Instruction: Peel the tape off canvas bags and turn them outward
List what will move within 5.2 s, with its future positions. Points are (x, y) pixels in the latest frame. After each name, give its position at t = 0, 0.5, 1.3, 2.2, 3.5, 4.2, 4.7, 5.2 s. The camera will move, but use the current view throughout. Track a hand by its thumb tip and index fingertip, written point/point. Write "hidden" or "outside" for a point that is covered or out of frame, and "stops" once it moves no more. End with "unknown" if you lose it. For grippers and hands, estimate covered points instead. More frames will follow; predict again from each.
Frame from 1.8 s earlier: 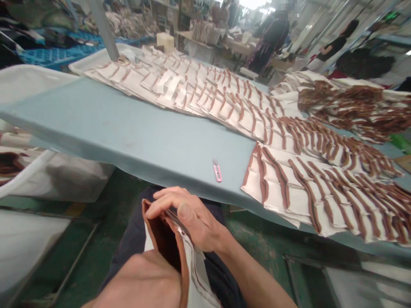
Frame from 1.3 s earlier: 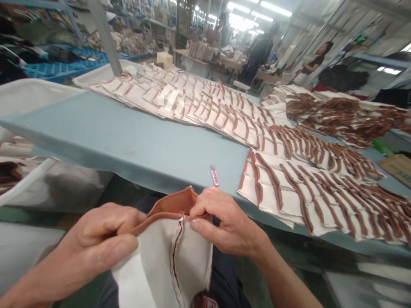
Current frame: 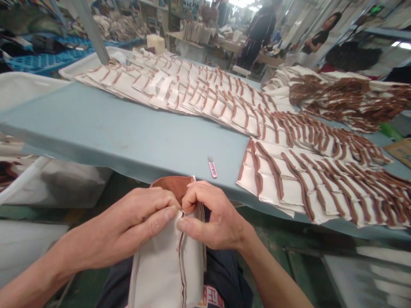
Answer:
cream canvas bag with brown lining: (170, 255) (166, 255) (159, 260) (166, 251) (156, 256) (153, 259) (158, 259) (159, 260)
left hand: (175, 210)/(165, 231) (176, 207)/(153, 232) (179, 216)/(155, 230) (172, 204)/(154, 227) (154, 220)/(146, 234) (156, 214)/(156, 224) (142, 220)/(165, 227) unknown
right hand: (173, 224)/(189, 220) (178, 221)/(190, 220) (171, 214)/(186, 220) (172, 224)/(189, 219) (171, 219)/(175, 226) (172, 220)/(180, 221) (167, 232)/(179, 222) (161, 218)/(179, 227)

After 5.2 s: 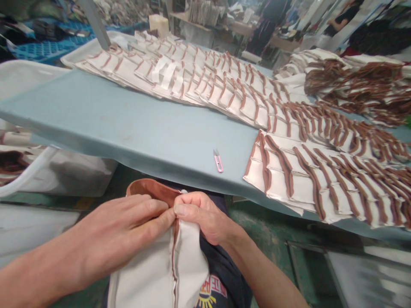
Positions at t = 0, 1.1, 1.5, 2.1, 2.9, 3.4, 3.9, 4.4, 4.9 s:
cream canvas bag with brown lining: (162, 258) (139, 251) (162, 241) (186, 239) (175, 241) (172, 242) (180, 236) (196, 241) (203, 240)
right hand: (163, 216)/(183, 223) (159, 234)/(166, 247) (173, 211)/(177, 228) (188, 209)/(198, 219) (193, 210)/(191, 223) (199, 211)/(210, 214) (182, 229)/(203, 225) (184, 225)/(206, 219) (192, 218)/(212, 217)

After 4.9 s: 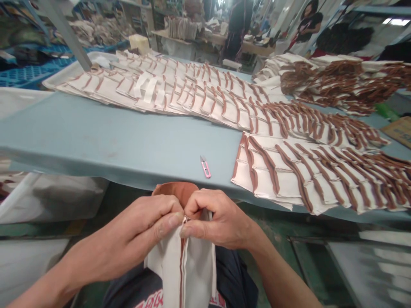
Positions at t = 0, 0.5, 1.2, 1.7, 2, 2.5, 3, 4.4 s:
cream canvas bag with brown lining: (183, 252) (178, 255) (171, 258) (176, 258) (184, 259) (175, 256) (168, 257) (163, 259)
left hand: (175, 216)/(169, 237) (175, 210)/(156, 235) (176, 207)/(152, 230) (177, 212)/(155, 239) (174, 217)/(168, 233) (167, 208)/(162, 225) (157, 210)/(159, 220) (155, 219)/(151, 233)
right hand: (167, 233)/(194, 227) (177, 226)/(191, 230) (176, 223)/(188, 227) (184, 220)/(187, 222) (183, 220)/(187, 222) (177, 214)/(179, 220) (170, 215)/(174, 216) (164, 222)/(167, 228)

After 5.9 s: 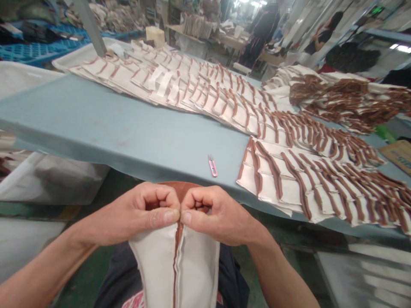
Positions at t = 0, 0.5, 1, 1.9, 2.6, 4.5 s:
cream canvas bag with brown lining: (177, 252) (176, 248) (172, 216) (154, 210) (155, 223) (160, 246)
left hand: (184, 221)/(161, 223) (185, 210)/(157, 225) (185, 194)/(177, 214) (167, 192)/(156, 215) (149, 226)/(139, 256) (138, 222)/(162, 218)
right hand: (175, 219)/(189, 224) (181, 209)/(186, 213) (186, 204)/(188, 200) (159, 206)/(169, 209) (114, 294)/(147, 189) (146, 211)/(181, 223)

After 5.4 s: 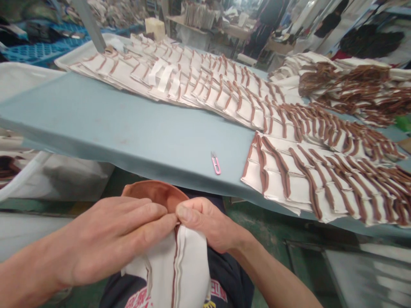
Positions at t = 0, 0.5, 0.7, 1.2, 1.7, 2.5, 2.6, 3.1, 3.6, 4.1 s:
cream canvas bag with brown lining: (172, 252) (171, 260) (165, 259) (161, 263) (162, 269) (166, 262) (165, 263) (172, 268) (170, 256) (173, 268)
right hand: (171, 214)/(185, 230) (160, 231)/(188, 235) (159, 228)/(187, 235) (174, 231)/(179, 255) (167, 233)/(176, 246) (179, 220)/(182, 236) (178, 223)/(183, 239) (175, 227)/(186, 239) (174, 221)/(190, 220) (180, 235)/(201, 238)

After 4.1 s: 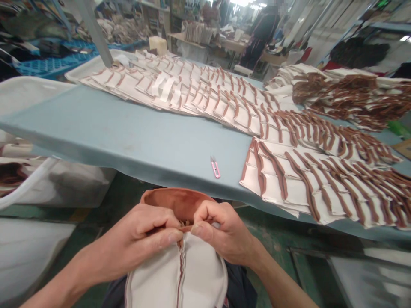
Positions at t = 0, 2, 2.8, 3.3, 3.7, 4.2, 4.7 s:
cream canvas bag with brown lining: (177, 261) (177, 234) (192, 239) (188, 236) (191, 241) (186, 239) (183, 234)
left hand: (180, 231)/(170, 250) (162, 211)/(166, 217) (183, 210)/(184, 220) (188, 201)/(176, 225) (193, 213)/(173, 235) (190, 211)/(181, 238) (181, 205)/(168, 235)
right hand: (183, 229)/(202, 234) (189, 215)/(202, 223) (193, 213)/(201, 217) (190, 213)/(202, 217) (186, 224)/(202, 221) (184, 192)/(196, 211) (182, 221)/(190, 218)

